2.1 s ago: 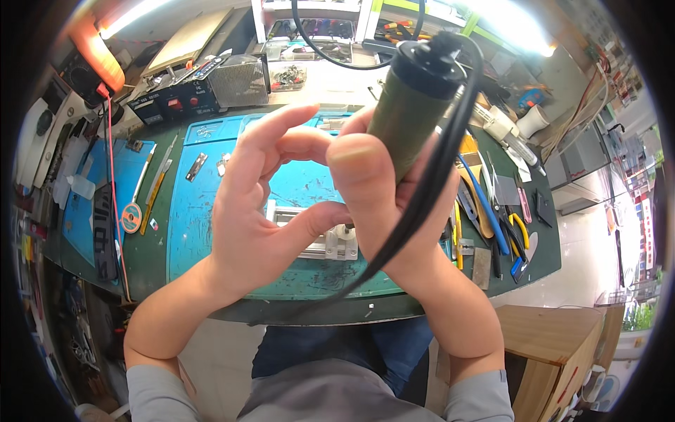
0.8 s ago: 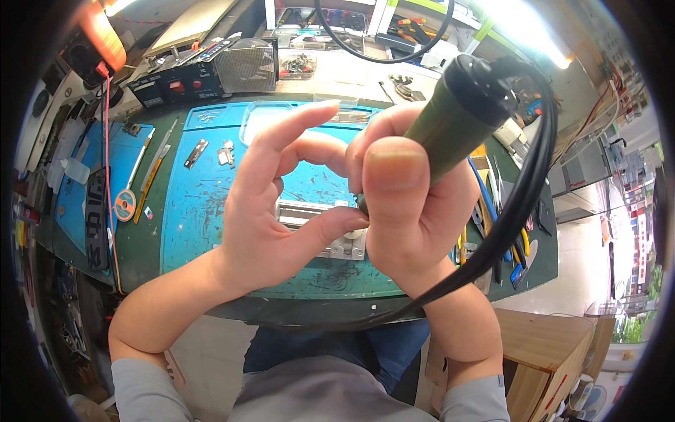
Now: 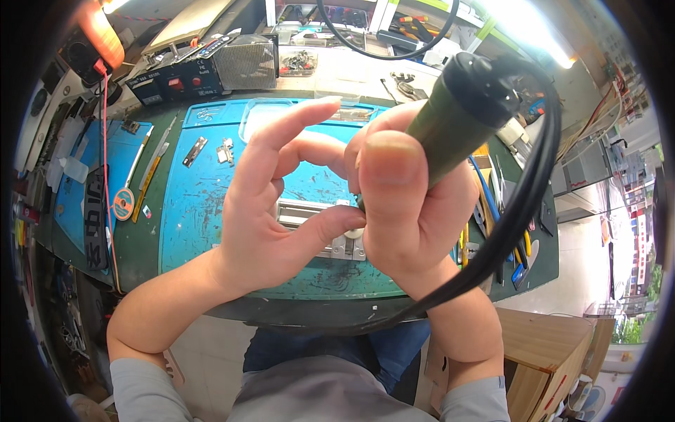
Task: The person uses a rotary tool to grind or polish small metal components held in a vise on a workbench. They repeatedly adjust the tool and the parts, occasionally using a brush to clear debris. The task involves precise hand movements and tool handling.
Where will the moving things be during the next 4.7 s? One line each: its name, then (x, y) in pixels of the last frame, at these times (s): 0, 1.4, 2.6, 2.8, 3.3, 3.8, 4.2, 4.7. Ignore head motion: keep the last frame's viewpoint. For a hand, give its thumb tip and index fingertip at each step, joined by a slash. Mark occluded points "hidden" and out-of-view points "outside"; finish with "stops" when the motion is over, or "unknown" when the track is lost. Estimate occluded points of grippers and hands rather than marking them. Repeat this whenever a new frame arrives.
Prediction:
green corded rotary tool: (432, 142) (434, 144) (444, 147) (448, 148) (451, 154) (444, 143) (440, 143) (438, 143)
left hand: (363, 225)/(327, 100) (363, 228)/(329, 97) (353, 220)/(334, 107) (355, 220)/(336, 105) (362, 227)/(338, 97) (355, 212)/(325, 102) stops
right hand: (372, 145)/(358, 145) (360, 150)/(352, 138) (392, 150)/(366, 151) (384, 150)/(364, 145) (377, 171)/(366, 135) (383, 166)/(367, 141) (377, 167)/(367, 142) (378, 166)/(362, 143)

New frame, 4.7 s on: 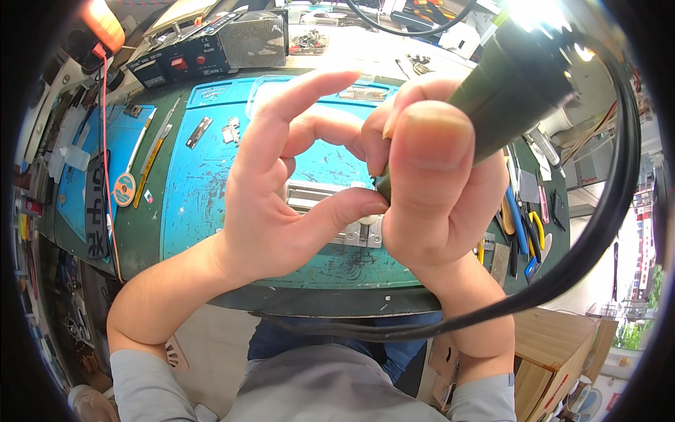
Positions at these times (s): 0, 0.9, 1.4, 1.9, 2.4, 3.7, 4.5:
green corded rotary tool: (470, 121) (472, 120) (477, 126) (473, 121) (462, 126) (459, 132) (465, 150)
left hand: (375, 200)/(354, 78) (377, 187)/(362, 110) (373, 198)/(357, 81) (376, 196)/(356, 79) (377, 207)/(354, 70) (376, 209)/(349, 75) (382, 217)/(352, 76)
right hand: (412, 139)/(388, 115) (410, 138)/(389, 101) (423, 126)/(393, 117) (418, 126)/(390, 118) (417, 126)/(393, 119) (411, 132)/(388, 125) (401, 155)/(393, 119)

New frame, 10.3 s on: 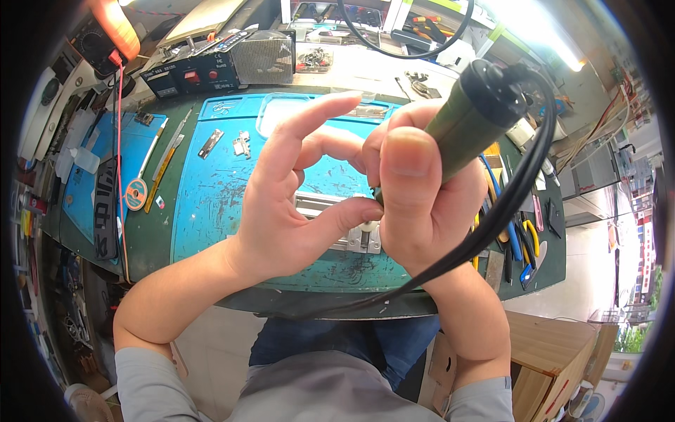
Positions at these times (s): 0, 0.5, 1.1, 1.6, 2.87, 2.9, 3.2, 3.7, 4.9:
green corded rotary tool: (446, 140) (443, 139) (461, 160) (473, 140) (479, 113) (480, 113) (491, 120) (457, 123) (455, 140)
left hand: (376, 215)/(354, 96) (379, 214)/(351, 96) (380, 220)/(352, 93) (281, 97)/(287, 64) (240, 92)/(237, 52) (240, 93)/(237, 54) (243, 94)/(249, 58) (344, 184)/(295, 72) (383, 215)/(352, 91)
right hand: (401, 143)/(381, 142) (402, 142)/(381, 140) (438, 171)/(409, 116) (561, 111)/(488, 89) (517, 88)/(464, 67) (522, 86)/(464, 67) (543, 87)/(479, 75) (387, 114)/(413, 100) (438, 170)/(389, 124)

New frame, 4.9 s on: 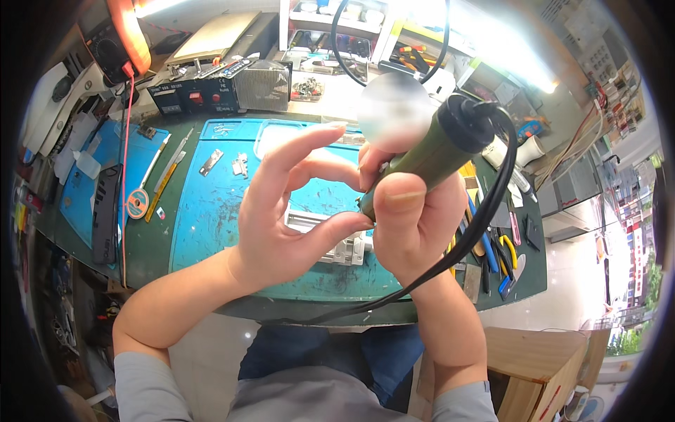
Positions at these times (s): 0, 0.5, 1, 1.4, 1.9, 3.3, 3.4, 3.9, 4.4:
green corded rotary tool: (422, 164) (412, 162) (412, 163) (409, 162) (403, 160) (414, 155) stops
left hand: (365, 229)/(340, 125) (361, 226)/(338, 125) (362, 231)/(338, 127) (357, 232)/(331, 129) (357, 232)/(331, 127) (356, 229)/(335, 128) (353, 228)/(337, 129) (348, 222)/(336, 127) (352, 228)/(335, 128)
right hand: (399, 186)/(369, 152) (370, 167)/(366, 156) (384, 184)/(367, 159) (368, 179)/(363, 159) (357, 178)/(361, 154) (374, 169)/(366, 158) stops

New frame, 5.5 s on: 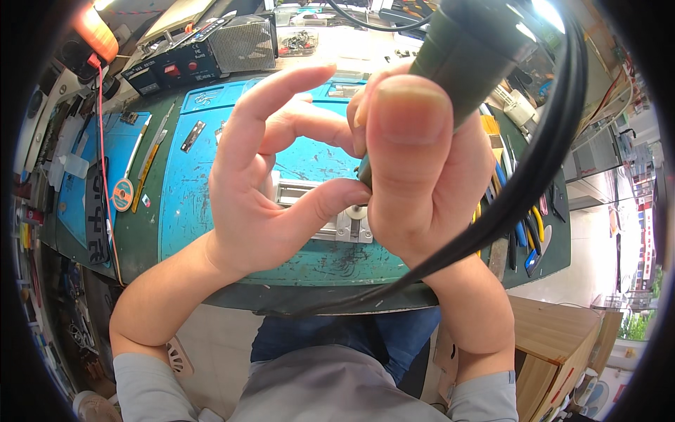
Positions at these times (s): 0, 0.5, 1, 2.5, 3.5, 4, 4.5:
green corded rotary tool: (435, 91) (434, 91) (433, 90) (489, 116) (236, 115) (249, 76) (230, 144)
blue toothbrush: (508, 193) (508, 193) (508, 193) (508, 193) (508, 193) (508, 179) (422, 239)
right hand: (379, 112)/(364, 104) (375, 113)/(363, 97) (370, 107)/(360, 88) (585, 79)/(489, 49) (268, 170)/(237, 73) (513, 205)/(525, 180) (466, 242)/(457, 221)

